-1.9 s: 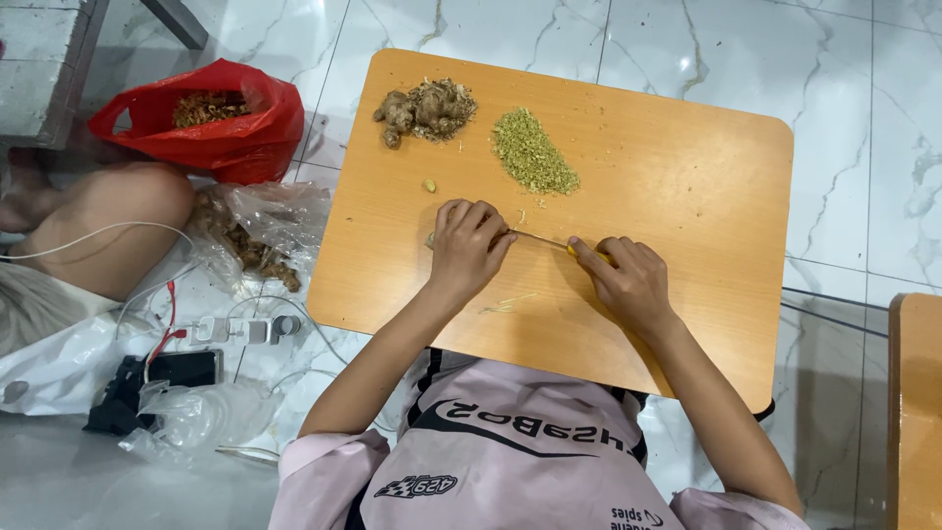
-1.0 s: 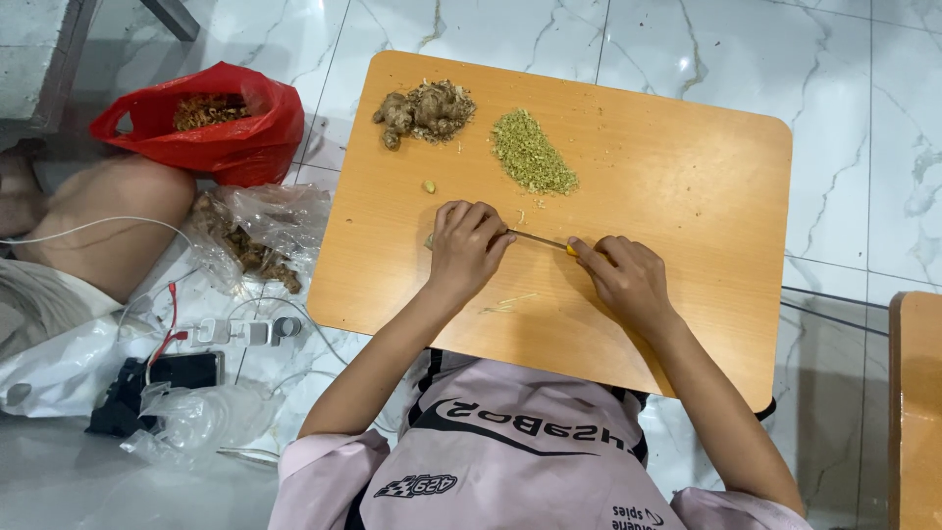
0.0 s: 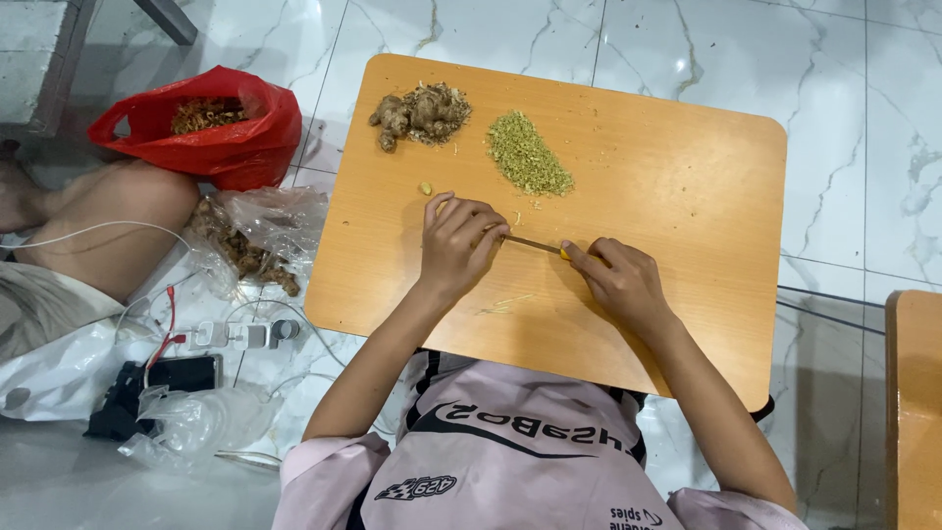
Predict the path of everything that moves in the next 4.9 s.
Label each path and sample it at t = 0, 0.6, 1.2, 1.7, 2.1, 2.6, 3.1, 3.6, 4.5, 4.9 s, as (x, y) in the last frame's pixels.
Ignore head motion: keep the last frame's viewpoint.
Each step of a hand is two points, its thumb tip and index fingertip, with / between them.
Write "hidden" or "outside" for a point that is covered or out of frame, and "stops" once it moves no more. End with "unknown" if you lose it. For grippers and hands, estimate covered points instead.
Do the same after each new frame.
left hand: (510, 225)/(502, 228) (513, 246)/(510, 222) (506, 243)/(505, 232) (505, 242)/(502, 235) (506, 240)/(501, 235) (507, 240)/(500, 237) (506, 238)/(501, 235) (504, 242)/(500, 233) stops

